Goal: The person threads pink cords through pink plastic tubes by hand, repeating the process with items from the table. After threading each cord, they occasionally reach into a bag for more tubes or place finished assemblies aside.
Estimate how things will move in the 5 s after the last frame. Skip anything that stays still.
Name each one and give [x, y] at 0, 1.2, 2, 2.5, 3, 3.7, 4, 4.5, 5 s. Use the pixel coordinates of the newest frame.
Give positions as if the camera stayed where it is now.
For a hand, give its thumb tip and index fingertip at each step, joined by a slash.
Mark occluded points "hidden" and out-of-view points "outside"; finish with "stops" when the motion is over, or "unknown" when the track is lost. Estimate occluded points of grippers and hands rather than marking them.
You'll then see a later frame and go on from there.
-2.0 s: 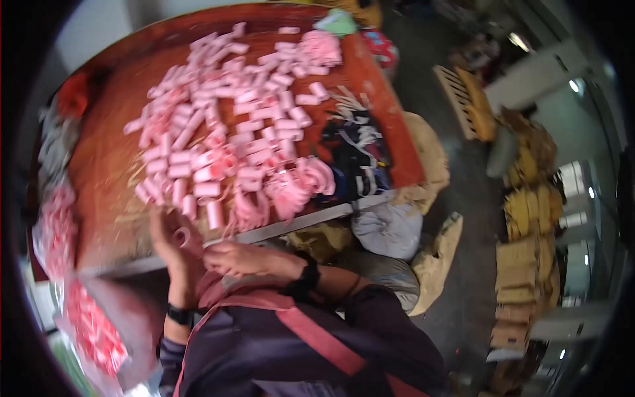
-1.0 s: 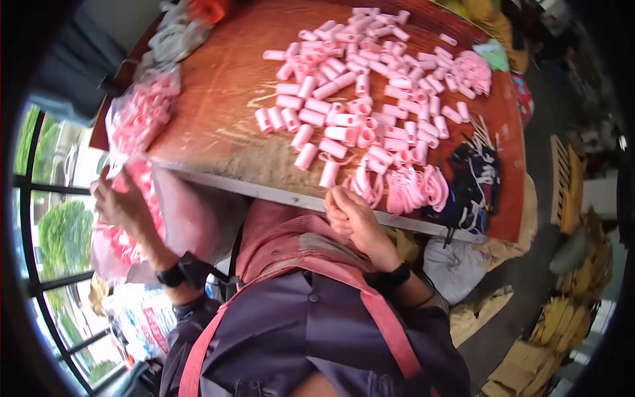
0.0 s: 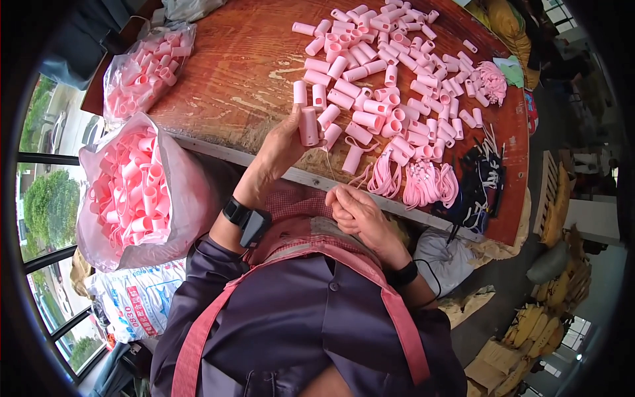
pink plastic tube: [309, 126] [383, 168] [404, 148] [408, 133] [337, 171] [299, 117] [304, 157] hidden hidden
thin metal hook tool: [329, 169] [372, 188] hidden hidden hidden hidden hidden hidden [347, 166]
pink cord loop: hidden hidden [367, 176] [357, 155] [328, 126] [290, 148] [294, 175] hidden hidden
left hand: [296, 106]/[319, 110] [379, 158]/[381, 155] [369, 173]/[370, 164] [338, 164]/[334, 174] [314, 127]/[322, 138] [255, 67]/[275, 63] [248, 109]/[257, 101] [248, 104]/[234, 84] [287, 105]/[289, 87]
right hand: [341, 190]/[332, 204] [383, 184]/[372, 196] [380, 165]/[376, 164] [375, 150]/[371, 150] [329, 178]/[330, 176] [345, 205]/[347, 224] [355, 175]/[347, 195] [370, 177]/[361, 192] [351, 178]/[343, 193]

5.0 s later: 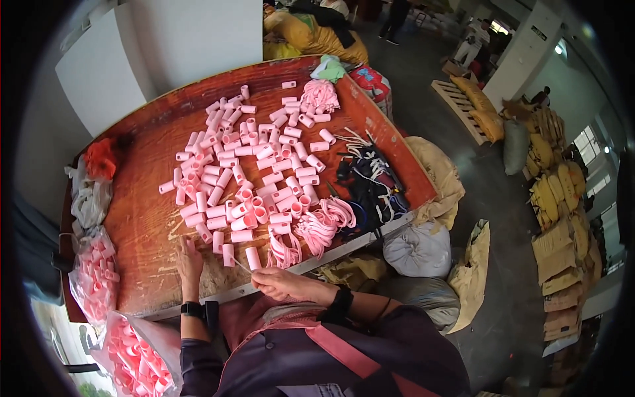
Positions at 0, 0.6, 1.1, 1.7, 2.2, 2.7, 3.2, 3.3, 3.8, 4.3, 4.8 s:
pink plastic tube: [186, 241] [213, 259] [226, 255] [226, 260] [276, 239] [268, 235] [251, 271] [246, 281] [235, 281] [141, 319] hidden
thin metal hook tool: [244, 269] [243, 275] [253, 278] [256, 281] hidden hidden hidden hidden hidden hidden hidden
pink cord loop: hidden hidden hidden hidden [275, 256] [266, 263] [226, 254] [229, 253] [208, 253] [172, 322] hidden
left hand: [195, 250]/[187, 237] [216, 256]/[217, 251] [208, 246]/[223, 240] [218, 253]/[230, 245] [267, 255]/[260, 249] [265, 264]/[263, 263] [222, 263]/[233, 261] [225, 266]/[236, 265] [204, 256]/[213, 252] [113, 303]/[111, 298] [239, 262]/[222, 259]
right hand: [253, 274]/[258, 287] [252, 280]/[256, 293] [267, 285]/[270, 299] [264, 283]/[264, 297] [284, 253]/[282, 265] [270, 254]/[270, 259] [262, 275]/[268, 280] [258, 282]/[265, 284] [258, 291]/[272, 301] [268, 262]/[278, 276] [269, 267]/[274, 280]

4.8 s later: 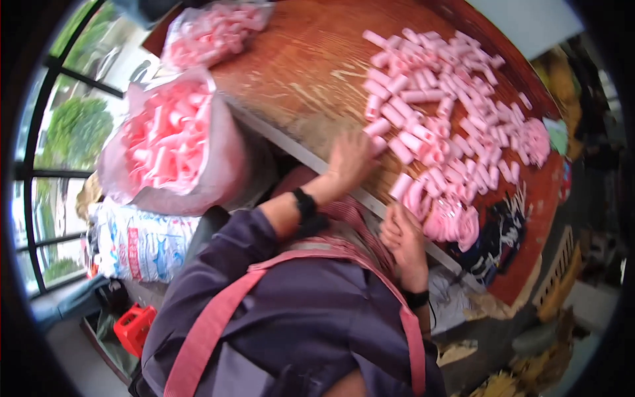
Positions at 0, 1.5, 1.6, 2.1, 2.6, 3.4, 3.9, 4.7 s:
pink plastic tube: [377, 145] [406, 193] [419, 192] [440, 201] [446, 192] [392, 186] [378, 194] [207, 77]
pink cord loop: hidden hidden hidden [407, 192] [403, 171] [375, 156] [381, 138] hidden
left hand: [372, 161]/[364, 143] [407, 184]/[406, 179] [409, 186]/[407, 178] [402, 187]/[399, 177] [407, 176]/[403, 175] [374, 155]/[383, 169] [380, 147]/[390, 156] [219, 69]/[201, 60]
right hand: [401, 205]/[392, 218] [399, 208]/[386, 216] [408, 206]/[396, 213] [430, 211]/[417, 207] [430, 202]/[421, 198] [398, 202]/[391, 204] [376, 211]/[368, 229] [409, 207]/[399, 222]

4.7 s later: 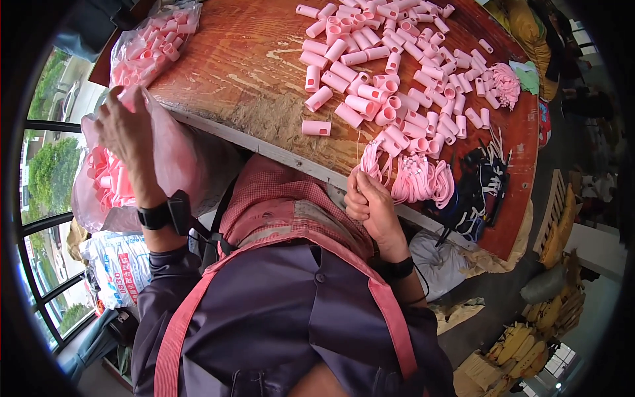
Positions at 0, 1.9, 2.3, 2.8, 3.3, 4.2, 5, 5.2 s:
pink plastic tube: [316, 128] [323, 131] [340, 146] [393, 161] [385, 151] [334, 152] [257, 97] [252, 119]
thin metal hook tool: [357, 159] [330, 174] [342, 176] hidden hidden [328, 157] [342, 155] [346, 154]
pink cord loop: hidden hidden hidden [368, 155] [359, 143] [313, 122] [294, 143] [278, 156]
left hand: [143, 86]/[127, 84] [309, 101]/[337, 117] [338, 129]/[350, 135] [374, 144]/[364, 138] [355, 127]/[363, 127] [311, 122]/[324, 132] [253, 63]/[273, 62] [225, 73]/[235, 70]
right hand: [362, 171]/[354, 189] [338, 193]/[330, 206] [347, 187]/[337, 200] [388, 179]/[375, 184] [382, 169]/[368, 174] [345, 164]/[343, 171] [338, 197]/[342, 216] [351, 168]/[348, 189]

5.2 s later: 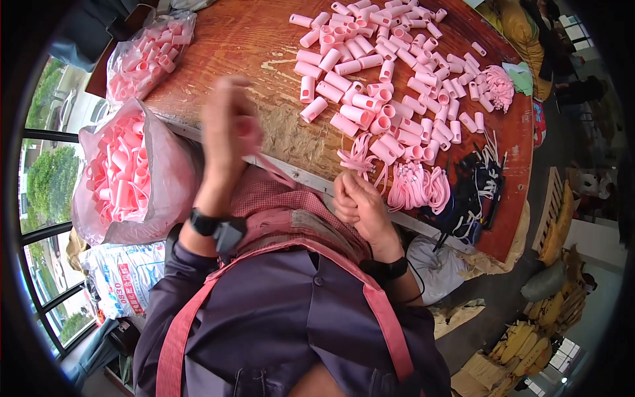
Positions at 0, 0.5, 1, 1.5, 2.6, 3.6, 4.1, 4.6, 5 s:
pink plastic tube: [314, 109] [314, 109] [304, 129] [310, 138] [394, 173] [371, 120] [316, 167] [311, 175] [260, 130]
thin metal hook tool: [343, 164] [352, 163] [335, 170] [320, 180] hidden hidden hidden hidden hidden
pink cord loop: hidden hidden hidden hidden [356, 149] [346, 149] [309, 127] [311, 117] [296, 177]
left hand: [220, 87]/[231, 84] [294, 111]/[282, 96] [296, 113]/[306, 119] [303, 116]/[317, 125] [352, 143]/[346, 132] [339, 162]/[340, 164] [306, 129]/[319, 142] [306, 117]/[325, 125] [227, 76]/[259, 75]
right hand: [347, 178]/[345, 199] [358, 176]/[349, 192] [343, 187]/[334, 201] [331, 193]/[323, 209] [393, 187]/[378, 192] [357, 142]/[352, 138] [332, 176]/[332, 182] [323, 193]/[324, 213] [337, 201]/[340, 221]

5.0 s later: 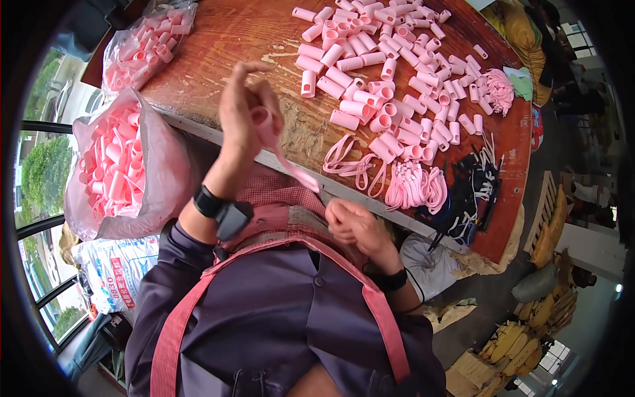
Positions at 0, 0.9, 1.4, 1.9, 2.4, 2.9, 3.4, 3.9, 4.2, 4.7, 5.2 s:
pink plastic tube: [309, 84] [307, 82] [291, 112] [303, 129] [334, 164] [352, 157] [368, 127] [360, 122] [367, 131] [352, 136] [312, 157]
pink cord loop: [338, 151] [338, 151] [338, 151] [338, 151] [338, 151] [340, 145] [341, 139] [327, 141] [336, 144] [307, 97] [309, 92]
left hand: [233, 68]/[265, 68] [299, 94]/[310, 85] [296, 115]/[295, 104] [299, 109]/[311, 115] [336, 149]/[343, 148] [335, 130]/[337, 122] [337, 139]/[335, 134] [327, 142]/[330, 144] [319, 145]/[319, 151] [299, 112]/[307, 121] [297, 103]/[309, 110]
right hand: [337, 200]/[339, 220] [353, 187]/[343, 198] [335, 185]/[326, 200] [327, 191]/[319, 206] [335, 187]/[325, 199] [348, 174]/[334, 181] [353, 142]/[350, 141] [341, 147]/[344, 144] [358, 147]/[357, 146] [352, 157]/[347, 159] [318, 178]/[317, 184]

